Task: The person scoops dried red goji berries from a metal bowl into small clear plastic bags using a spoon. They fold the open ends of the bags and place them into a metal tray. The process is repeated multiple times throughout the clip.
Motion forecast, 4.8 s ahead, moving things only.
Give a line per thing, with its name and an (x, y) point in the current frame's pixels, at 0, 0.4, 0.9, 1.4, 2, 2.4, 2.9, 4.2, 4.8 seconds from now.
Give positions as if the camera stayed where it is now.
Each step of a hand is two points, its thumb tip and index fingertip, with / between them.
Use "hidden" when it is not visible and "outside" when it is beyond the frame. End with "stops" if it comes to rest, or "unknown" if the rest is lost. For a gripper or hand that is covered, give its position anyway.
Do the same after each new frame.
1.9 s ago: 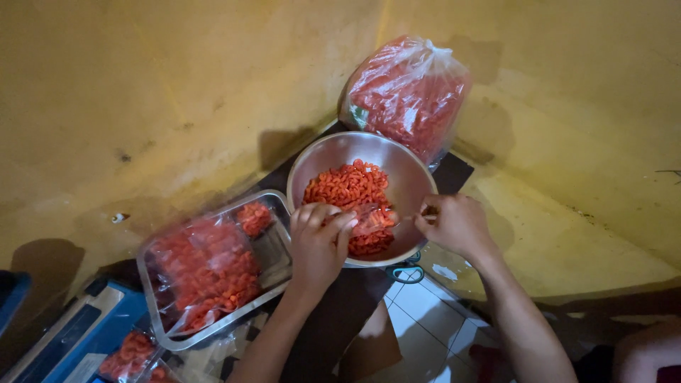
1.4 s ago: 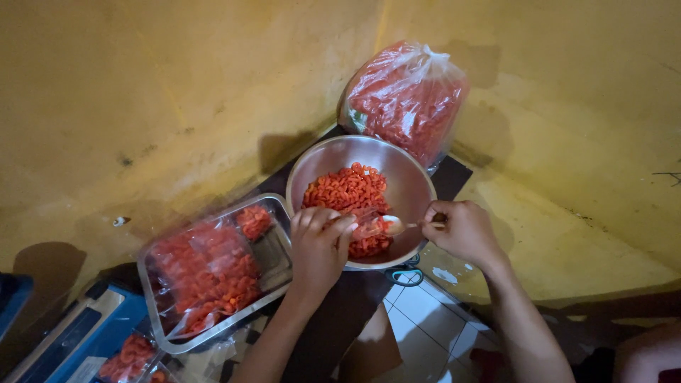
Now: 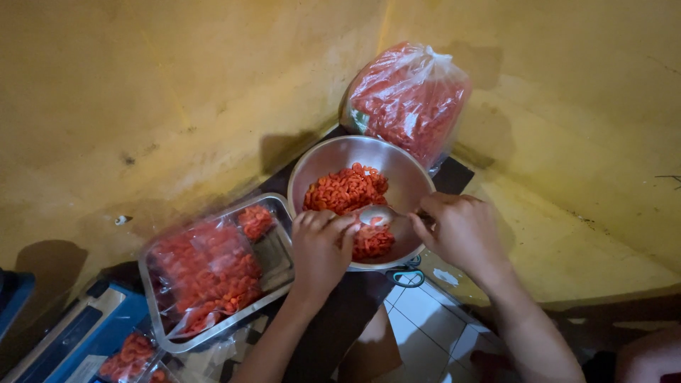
metal spoon: (398, 216) (413, 203) (396, 226) (395, 221) (425, 197) (416, 198) (412, 193) (405, 200) (404, 202)
small clear plastic bag of goji berries: (364, 232) (362, 221) (360, 209) (362, 209) (365, 214) (372, 217) (376, 226) (379, 229) (380, 229)
left hand: (357, 226)/(355, 218) (352, 223)/(349, 218) (350, 215)/(344, 211) (355, 214)/(349, 212) (354, 217)/(350, 214) (359, 219)/(355, 216) (359, 218)/(359, 207) (367, 229)/(360, 200) (369, 229)/(363, 202)
right hand: (414, 217)/(426, 227) (426, 209)/(431, 208) (410, 222)/(419, 222) (404, 220)/(406, 217) (441, 195)/(442, 190) (425, 193)/(428, 189) (422, 189)/(427, 185) (419, 198)/(423, 193) (419, 200)/(423, 198)

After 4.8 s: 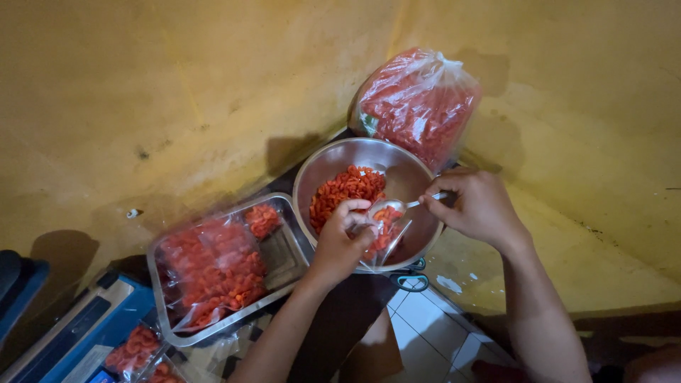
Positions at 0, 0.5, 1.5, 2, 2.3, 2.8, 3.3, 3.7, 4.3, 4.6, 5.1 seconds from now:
metal spoon: (411, 204) (410, 206) (400, 201) (405, 214) (396, 229) (415, 229) stops
small clear plastic bag of goji berries: (385, 232) (384, 232) (377, 224) (361, 215) (359, 210) (369, 221) (370, 219) (366, 212) (351, 219) (337, 215) (279, 206)
left hand: (375, 231)/(369, 204) (376, 234)/(371, 205) (386, 244)/(362, 200) (367, 215)/(363, 203) (365, 215)/(357, 204) (374, 220)/(372, 202) (372, 223)/(369, 205) (366, 223)/(358, 204) (345, 223)/(336, 210) (330, 217)/(322, 203) (280, 206)/(275, 189)
right hand: (425, 204)/(429, 202) (423, 205)/(430, 206) (416, 199)/(431, 205) (434, 207)/(438, 209) (408, 227)/(423, 226) (375, 229)/(373, 217) (380, 221)/(382, 213) (368, 229)/(372, 221) (358, 225)/(365, 211) (351, 217)/(348, 204) (291, 202)/(286, 190)

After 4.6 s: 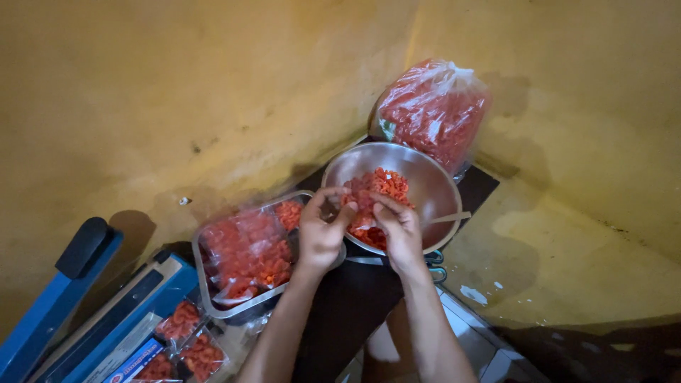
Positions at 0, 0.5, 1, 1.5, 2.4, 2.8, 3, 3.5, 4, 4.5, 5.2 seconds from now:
small clear plastic bag of goji berries: (362, 202) (310, 191) (274, 211) (285, 212) (280, 207) stops
left hand: (355, 203)/(348, 191) (311, 191)/(307, 176) (269, 207)/(259, 192) (289, 212)/(279, 197) (278, 209)/(272, 196) (270, 208)/(266, 193) (272, 210)/(266, 194) (277, 211)/(271, 198) (282, 212)/(271, 198) (280, 217)/(274, 196) (268, 212)/(262, 190)
right hand: (374, 203)/(371, 193) (321, 188)/(316, 178) (278, 194)/(272, 190) (292, 204)/(293, 193) (292, 206)/(288, 203) (290, 207)/(288, 204) (288, 209)/(287, 205) (291, 208)/(289, 209) (293, 206)/(289, 203) (292, 204)/(289, 202) (286, 216)/(288, 207)

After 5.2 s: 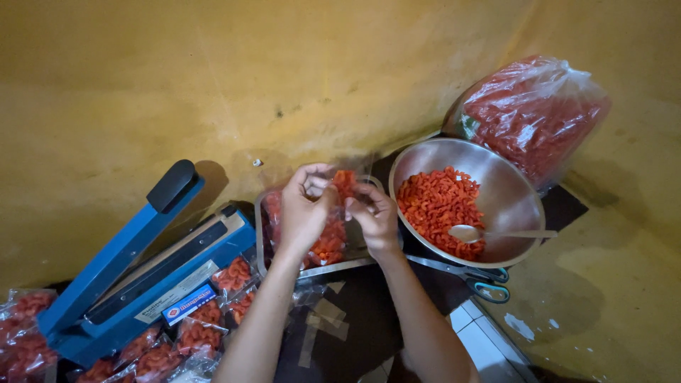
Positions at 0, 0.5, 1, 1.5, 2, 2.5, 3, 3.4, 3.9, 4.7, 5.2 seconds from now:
small clear plastic bag of goji berries: (345, 182) (348, 179) (347, 180) (346, 177) (347, 178) (345, 179) (345, 178) (344, 179) (345, 178) (395, 213) (467, 227)
left hand: (332, 189)/(331, 166) (333, 187)/(326, 161) (338, 194)/(328, 164) (334, 191)/(323, 158) (328, 191)/(320, 160) (336, 195)/(328, 163) (337, 193)/(329, 160) (333, 190)/(328, 160) (325, 189)/(325, 157) (391, 202)/(393, 198) (485, 249)/(479, 219)
right hand: (346, 198)/(350, 189) (346, 193)/(348, 192) (349, 194)/(349, 193) (354, 193)/(352, 192) (355, 190)/(353, 187) (354, 193)/(351, 191) (353, 190)/(348, 187) (357, 188)/(348, 186) (361, 187)/(348, 189) (412, 200)/(410, 196) (487, 222)/(491, 200)

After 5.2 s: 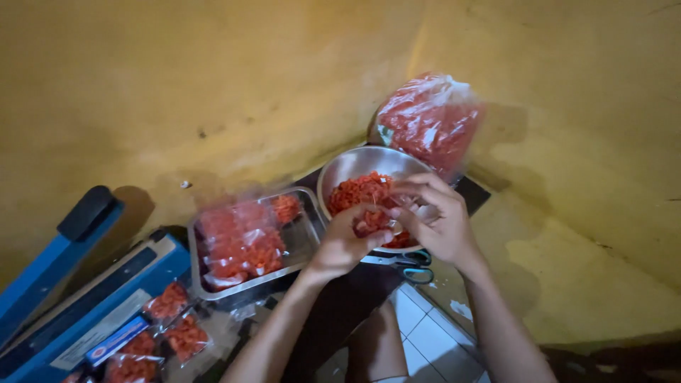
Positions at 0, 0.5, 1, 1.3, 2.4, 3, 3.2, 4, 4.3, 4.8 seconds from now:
metal spoon: (402, 227) hidden hidden hidden (405, 218) (409, 209) (408, 211) (408, 213) (408, 208) (420, 191)
small clear plastic bag of goji berries: (378, 216) (394, 220) (385, 219) (383, 216) (365, 195) (364, 193) (365, 195) (365, 198) (365, 199) (376, 215)
left hand: (396, 234)/(390, 209) (411, 240)/(407, 212) (399, 243)/(396, 212) (395, 233)/(394, 206) (381, 207)/(369, 184) (380, 206)/(371, 188) (378, 206)/(370, 188) (381, 210)/(370, 188) (379, 209)/(370, 188) (375, 237)/(373, 209)
right hand: (389, 209)/(389, 189) (425, 203)/(426, 202) (406, 205)/(410, 207) (401, 208)/(406, 206) (402, 213)/(410, 218) (412, 207)/(420, 214) (414, 210)/(419, 216) (409, 212)/(414, 217) (414, 209)/(414, 212) (429, 191)/(431, 194)

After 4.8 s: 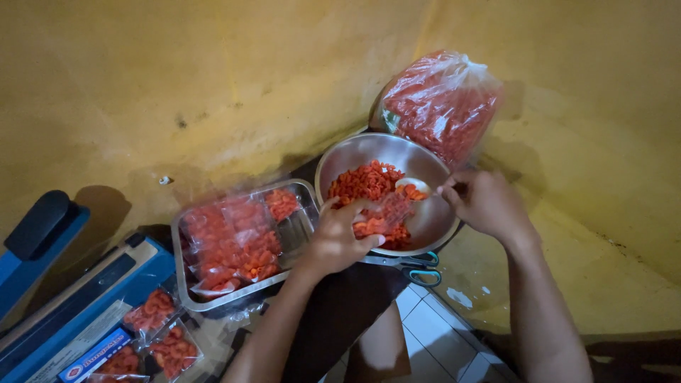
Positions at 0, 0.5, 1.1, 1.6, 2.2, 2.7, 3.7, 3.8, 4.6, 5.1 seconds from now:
metal spoon: (433, 191) (422, 181) (407, 179) (427, 166) (442, 194) (458, 223) stops
small clear plastic bag of goji berries: (383, 216) (379, 210) (375, 209) (371, 202) (379, 204) (378, 215) (376, 212) (375, 213) (379, 215) (376, 219)
left hand: (381, 241)/(379, 209) (380, 240)/(370, 205) (389, 244)/(379, 215) (378, 229)/(370, 204) (376, 224)/(375, 200) (379, 202)/(379, 204) (374, 204)/(370, 211) (373, 201)/(372, 208) (375, 205)/(365, 186) (371, 208)/(367, 204)
right hand: (444, 192)/(444, 194) (433, 174)/(434, 179) (409, 182)/(412, 181) (432, 167)/(446, 172) (384, 207)/(390, 202) (378, 201)/(384, 202) (380, 202)/(381, 204) (386, 202)/(383, 201) (383, 208)/(386, 215) (382, 214)/(386, 216)

